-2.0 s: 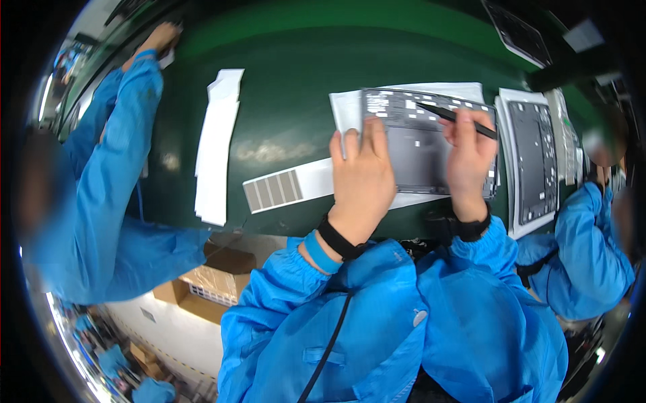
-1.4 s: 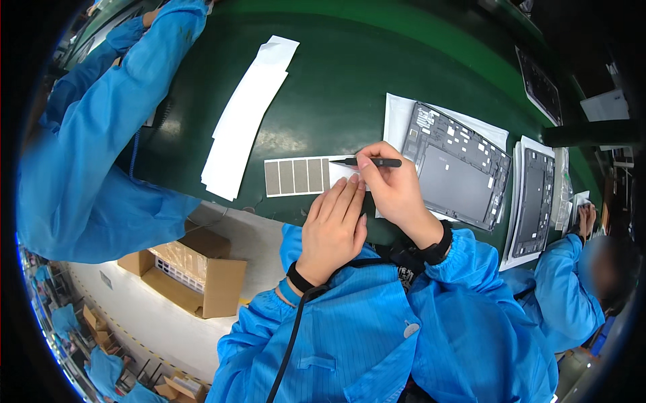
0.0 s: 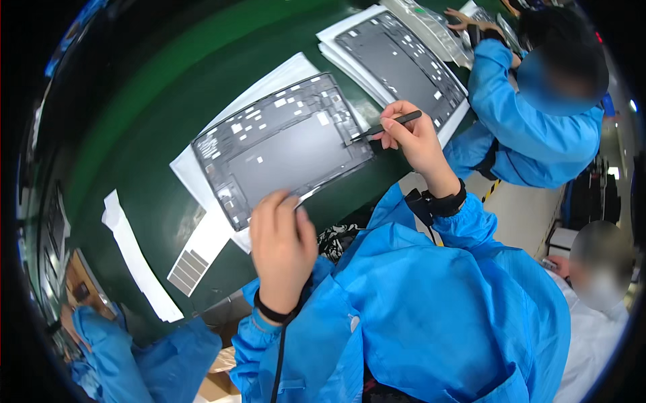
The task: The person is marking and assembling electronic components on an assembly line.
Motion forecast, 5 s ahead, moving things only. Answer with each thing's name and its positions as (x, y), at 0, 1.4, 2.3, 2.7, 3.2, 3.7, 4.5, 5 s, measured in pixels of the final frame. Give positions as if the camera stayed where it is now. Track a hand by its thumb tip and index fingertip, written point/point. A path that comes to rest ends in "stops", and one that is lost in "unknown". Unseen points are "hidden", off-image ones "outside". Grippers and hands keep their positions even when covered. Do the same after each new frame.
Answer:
black tweezers: (386, 126) (412, 115) (349, 121) (343, 132) (343, 148) (351, 147) (381, 121) (307, 161)
gray tablet housing on white sheet: (283, 147) (283, 147) (251, 134) (125, 87) (114, 106) stops
gray tablet housing on white sheet: outside outside outside outside outside outside (277, 159) (267, 167)
left hand: (293, 214)/(289, 199) (367, 169)/(359, 136) (157, 152)/(161, 160) (88, 128)/(87, 127) (205, 15)/(202, 24) (158, 14)/(160, 16) (248, 223)/(217, 212) (251, 286)/(235, 272)
right hand: (381, 120)/(380, 115) (409, 109)/(402, 112) (343, 126)/(347, 114) (341, 137)/(343, 123) (341, 141)/(346, 131) (345, 141)/(352, 133) (365, 123)/(369, 118) (399, 107)/(393, 111)

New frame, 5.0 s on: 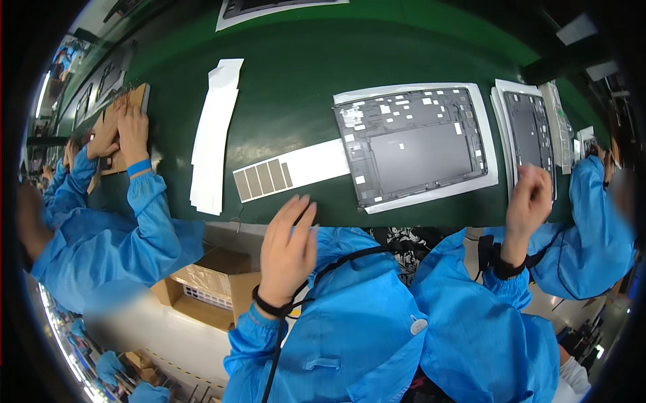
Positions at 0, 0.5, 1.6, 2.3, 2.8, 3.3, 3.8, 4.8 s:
black tweezers: (440, 162) (349, 152) (385, 137) (400, 179) (399, 179) (418, 165) (346, 157) (392, 127)
left hand: (316, 229)/(316, 206) (352, 204)/(347, 177) (349, 204)/(351, 176) (348, 207)/(349, 191) (355, 212)/(355, 190) (379, 208)/(377, 173) (360, 210)/(344, 179) (357, 197)/(347, 171)
right hand: (525, 173)/(517, 172) (336, 148)/(336, 151) (374, 131)/(368, 122) (388, 173)/(381, 167) (386, 175)/(382, 170) (418, 155)/(409, 159) (337, 157)/(335, 159) (386, 121)/(380, 117)

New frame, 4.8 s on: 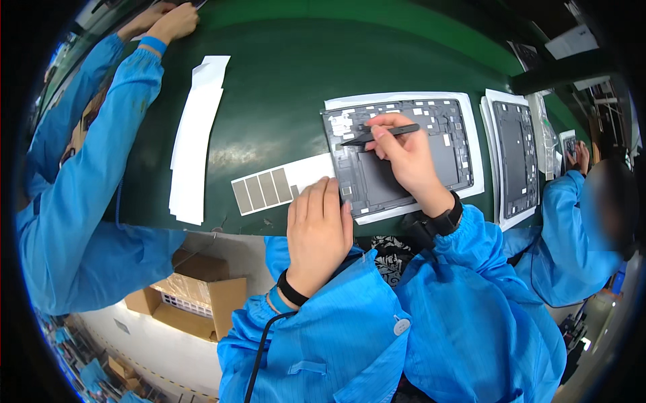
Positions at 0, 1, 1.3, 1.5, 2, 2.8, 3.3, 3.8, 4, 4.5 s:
black tweezers: (382, 135) (376, 137) (399, 146) (347, 172) (336, 167) (497, 172) (488, 159) stops
left hand: (345, 207)/(334, 181) (372, 183)/(350, 144) (361, 215)/(345, 176) (350, 222)/(335, 187) (351, 223)/(336, 191) (389, 213)/(389, 197) (446, 194)/(444, 185) (446, 194)/(443, 186) unknown
right hand: (376, 129)/(369, 124) (378, 128)/(375, 129) (395, 138)/(389, 143) (343, 171)/(339, 170) (331, 165)/(327, 167) (498, 167)/(506, 156) (489, 157)/(503, 137) (486, 156)/(495, 138) (486, 158)/(494, 142) (482, 161)/(488, 155)

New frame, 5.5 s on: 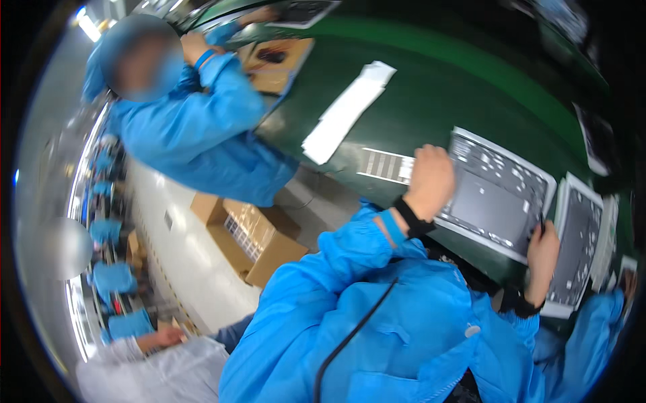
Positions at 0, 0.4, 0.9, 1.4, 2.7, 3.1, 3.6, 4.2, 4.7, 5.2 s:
black tweezers: (542, 228) (540, 226) (525, 233) (513, 230) (548, 242) (540, 244) (543, 238) (441, 188) (442, 190) (467, 187)
gray tablet housing on white sheet: (495, 193) (493, 181) (453, 44) (447, 32) hidden hidden hidden hidden hidden hidden
gray tablet housing on white sheet: (597, 139) (597, 139) (597, 139) (597, 139) (489, 187) (481, 192) (484, 193) (480, 189) stops
left hand: (447, 166)/(438, 167) (458, 136)/(454, 148) (401, 17)/(400, 24) (539, 69)/(529, 72) (429, 151)/(426, 146) (423, 201)/(426, 174) (430, 225)/(433, 189) (401, 189)/(407, 168) stops
right hand: (540, 224)/(541, 228) (537, 221)/(538, 227) (524, 230)/(528, 234) (511, 233)/(520, 236) (534, 232)/(537, 222) (531, 236)/(536, 231) (537, 235)/(542, 223) (433, 181)/(433, 186) (432, 181)/(432, 189) (462, 177)/(459, 173)

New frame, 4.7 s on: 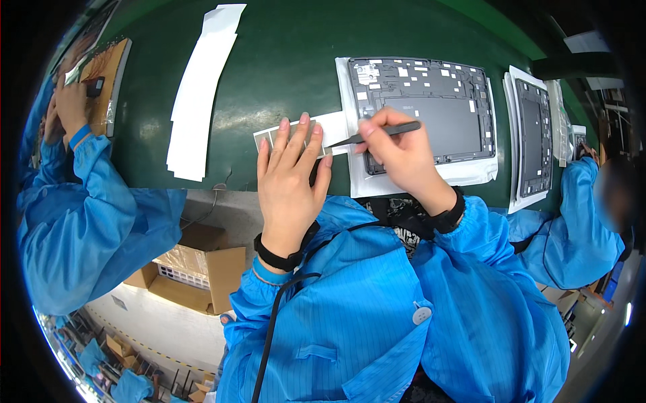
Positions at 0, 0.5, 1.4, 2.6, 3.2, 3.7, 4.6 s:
black tweezers: (376, 134) (412, 120) (408, 141) (357, 111) (408, 92) (401, 93) (401, 92)
left hand: (323, 157)/(320, 126) (323, 158)/(319, 127) (372, 182)/(369, 152) (347, 168)/(335, 132) (337, 168)/(334, 131) (356, 148)/(357, 124) (379, 135)/(361, 93)
right hand: (359, 128)/(361, 137) (400, 109)/(391, 104) (394, 132)/(389, 133) (349, 107)/(345, 113) (401, 84)/(393, 79) (393, 86)/(391, 86) (407, 84)/(405, 86)

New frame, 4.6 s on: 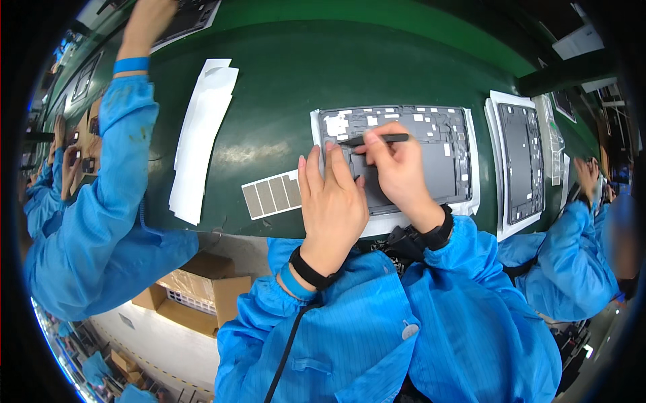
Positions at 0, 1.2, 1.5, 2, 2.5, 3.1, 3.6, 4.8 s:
black tweezers: (371, 140) (333, 170) (442, 150) (486, 177) (486, 177) (488, 177) (542, 188) (495, 159)
gray tablet housing on white sheet: (397, 158) (397, 158) (397, 158) (397, 158) (397, 158) (397, 158) (397, 158) (340, 1)
left hand: (356, 181)/(334, 144) (347, 225)/(340, 196) (340, 223)/(336, 192) (442, 210)/(453, 184) (438, 208)/(448, 173) (460, 210)/(459, 176) (457, 202)/(453, 171) outside
right hand: (376, 131)/(376, 133) (328, 168)/(324, 167) (442, 146)/(445, 128) (487, 173)/(493, 164) (485, 173)/(491, 169) (485, 173)/(491, 171) (548, 187)/(543, 187) (488, 152)/(486, 148)

